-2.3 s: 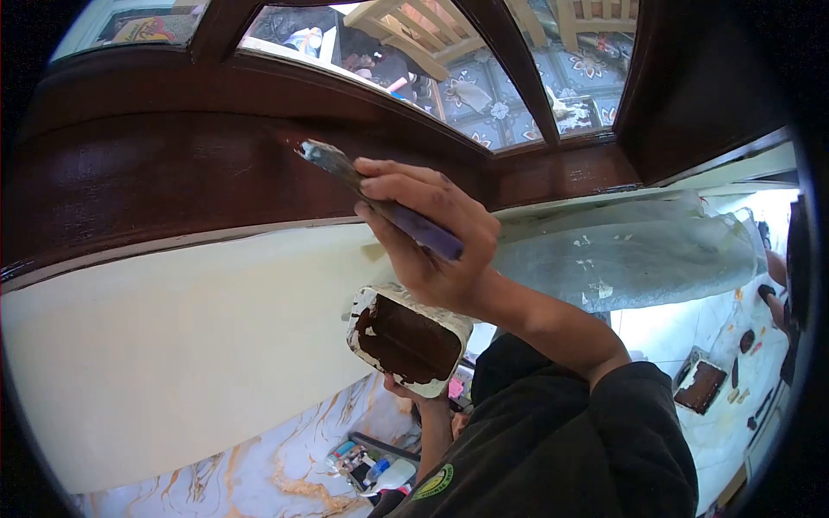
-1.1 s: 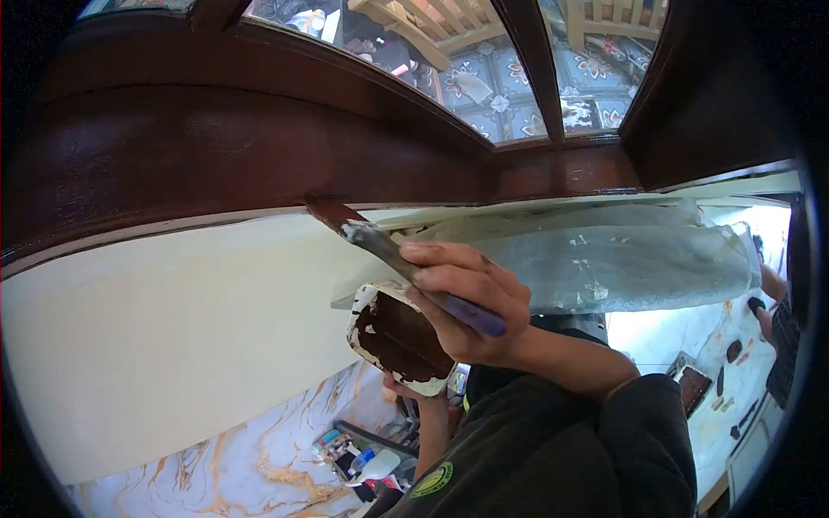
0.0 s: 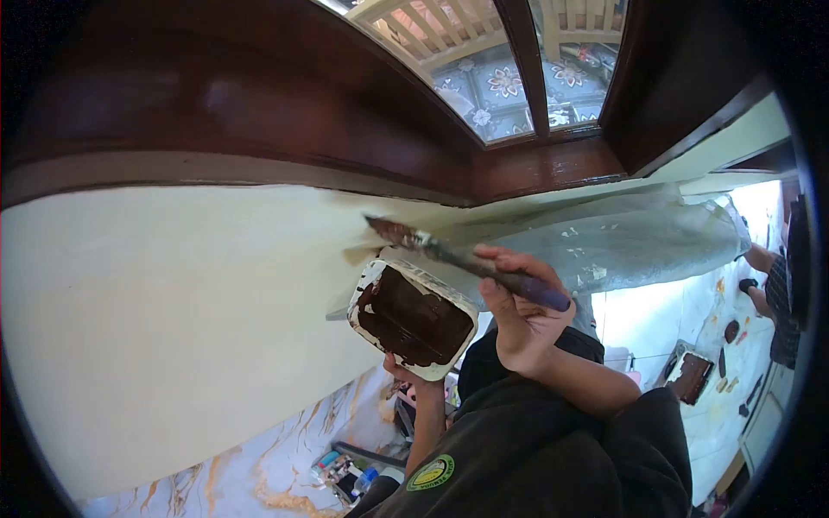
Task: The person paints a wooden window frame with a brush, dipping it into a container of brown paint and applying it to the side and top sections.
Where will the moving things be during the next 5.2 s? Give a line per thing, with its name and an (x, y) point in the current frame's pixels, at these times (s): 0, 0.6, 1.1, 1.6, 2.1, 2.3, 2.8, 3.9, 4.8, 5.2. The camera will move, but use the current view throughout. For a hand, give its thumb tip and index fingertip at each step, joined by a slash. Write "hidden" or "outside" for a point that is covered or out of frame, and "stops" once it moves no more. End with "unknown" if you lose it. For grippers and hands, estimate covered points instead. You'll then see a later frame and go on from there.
paintbrush with purple handle: (466, 262) (469, 286) (450, 348) (462, 324) (489, 260) (499, 162) (455, 138) (452, 145) (438, 125) (430, 163)
white plastic tub of brown paint: (412, 315) (408, 322) (421, 316) (436, 323) (421, 320) (417, 325) (399, 324) stops
left hand: (388, 353)/(398, 316) (383, 353)/(395, 317) (392, 360)/(407, 323) (409, 365)/(416, 324) (390, 353)/(404, 313) (389, 360)/(402, 316) (374, 359)/(381, 319) stops
right hand: (485, 287)/(498, 259) (483, 307)/(497, 294) (456, 357)/(458, 340) (460, 336)/(462, 319) (537, 258)/(532, 236) (527, 183)/(537, 160) (454, 157)/(470, 139) (452, 163)/(465, 143) (434, 139)/(449, 119) (431, 185)/(443, 163)

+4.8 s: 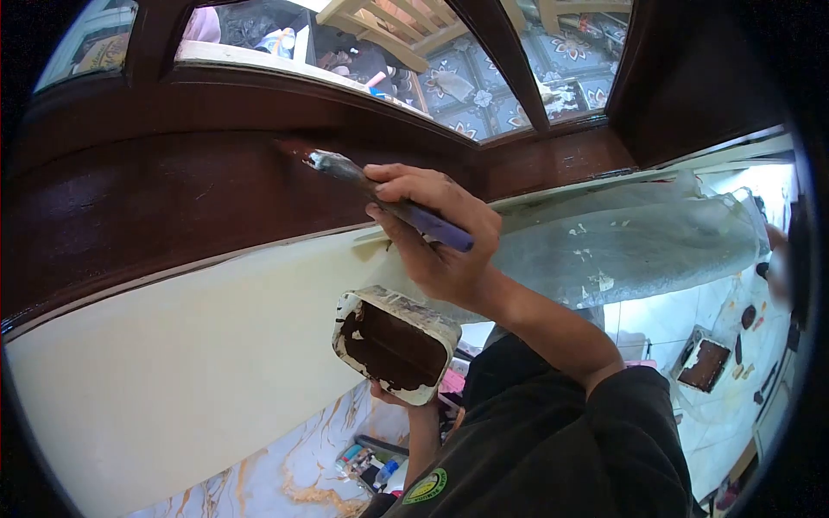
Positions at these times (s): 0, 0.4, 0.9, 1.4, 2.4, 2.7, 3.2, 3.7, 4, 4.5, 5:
paintbrush with purple handle: (378, 193) (376, 239) (386, 245) (401, 273) (397, 187) (424, 281) (401, 194) (423, 248) (403, 191) (431, 300) (431, 292)
right hand: (378, 208)/(387, 187) (382, 259)/(387, 243) (392, 271)/(404, 255) (406, 296)/(418, 282) (397, 198)/(405, 184) (427, 304)/(434, 291) (399, 206)/(407, 192) (423, 260)/(432, 245) (394, 202)/(405, 186) (438, 317)/(450, 309) (432, 309)/(440, 300)

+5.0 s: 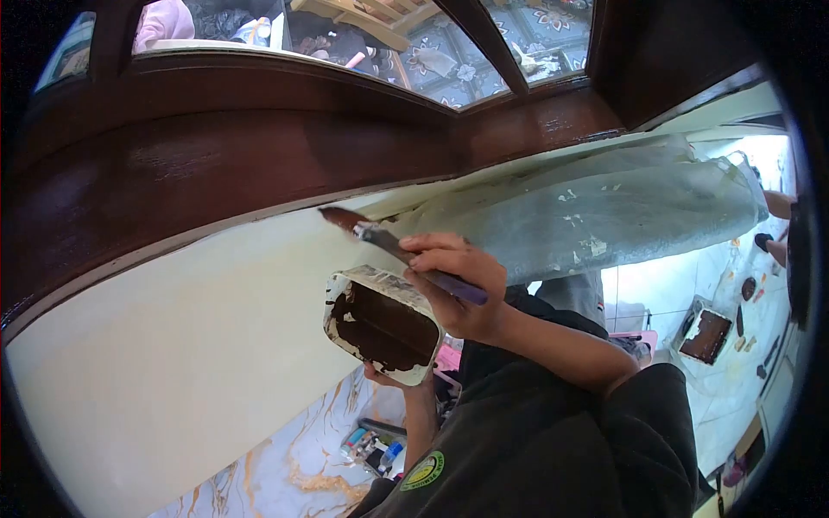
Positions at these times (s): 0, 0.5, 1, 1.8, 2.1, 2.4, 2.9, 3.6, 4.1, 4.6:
paintbrush with purple handle: (404, 254) (417, 223) (386, 147) (412, 181) (384, 156) (382, 177) (395, 173) (399, 148) (420, 193) (388, 160)
right hand: (407, 273)/(413, 262) (418, 248)/(426, 237) (386, 160)/(395, 142) (412, 197)/(422, 181) (382, 168)/(389, 153) (386, 185)/(391, 170) (400, 187)/(406, 170) (397, 160)/(400, 143) (426, 205)/(430, 191) (384, 174)/(390, 156)

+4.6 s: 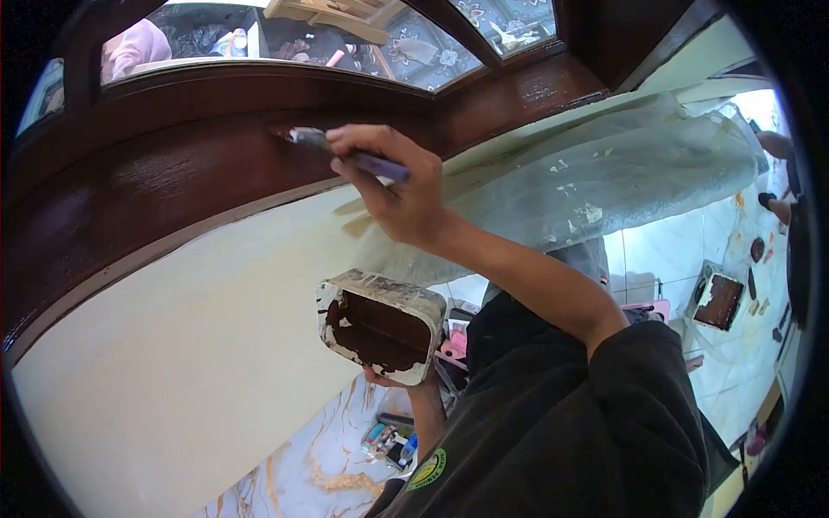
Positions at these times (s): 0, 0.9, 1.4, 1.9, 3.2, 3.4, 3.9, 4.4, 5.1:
paintbrush with purple handle: (343, 152) (380, 138) (404, 201) (384, 147) (401, 199) (414, 203) (404, 214) (411, 217) (413, 162)
right hand: (342, 167)/(343, 147) (373, 149)/(381, 133) (405, 212)/(409, 198) (379, 157)/(385, 141) (406, 212)/(407, 199) (414, 217)/(418, 203) (408, 228)/(412, 218) (417, 236)/(424, 222) (414, 176)/(422, 161)

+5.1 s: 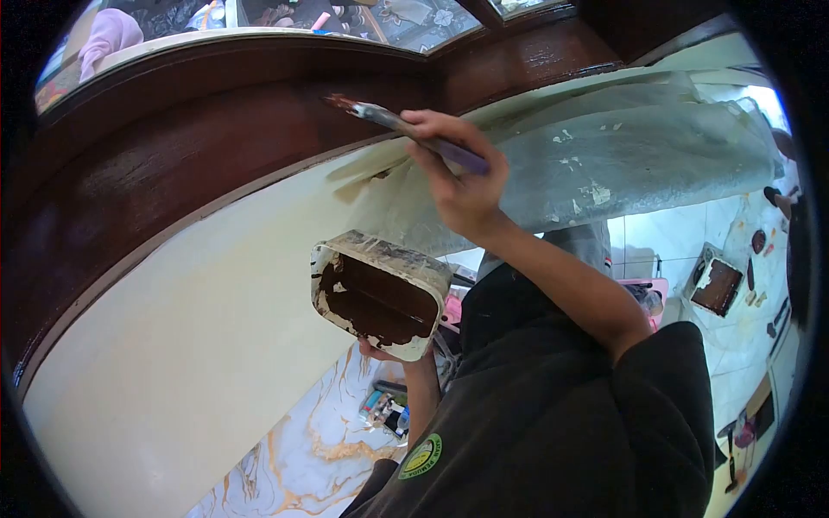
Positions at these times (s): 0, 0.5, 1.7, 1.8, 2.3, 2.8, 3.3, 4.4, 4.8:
paintbrush with purple handle: (408, 131) (374, 106) (376, 105) (387, 128) (402, 131) (404, 164) (378, 107) (434, 179) (412, 106)
right hand: (409, 146)/(418, 130) (368, 116)/(376, 100) (370, 115)/(376, 100) (386, 139)/(391, 124) (403, 148)/(408, 132) (413, 180)/(416, 167) (373, 116)/(378, 100) (440, 195)/(445, 183) (409, 116)/(418, 100)

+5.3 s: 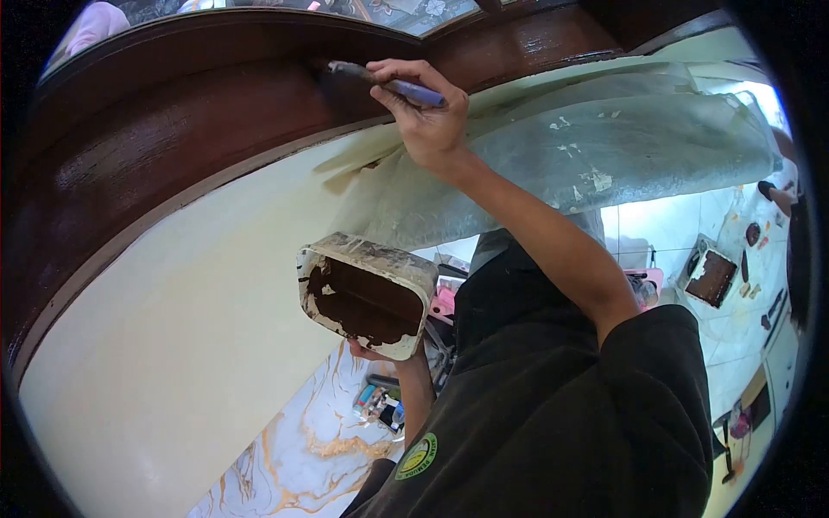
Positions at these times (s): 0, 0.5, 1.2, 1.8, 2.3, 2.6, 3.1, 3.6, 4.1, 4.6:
paintbrush with purple handle: (381, 82) (427, 112) (428, 105) (398, 103) (394, 99) (388, 125) (366, 106) (373, 147) (295, 103) (403, 118)
right hand: (378, 91)/(382, 76) (425, 125)/(432, 108) (429, 118)/(434, 102) (398, 114)/(402, 98) (391, 114)/(394, 97) (391, 135)/(393, 124) (366, 124)/(368, 104) (379, 162)/(381, 145) (291, 123)/(288, 100) (403, 141)/(411, 117)

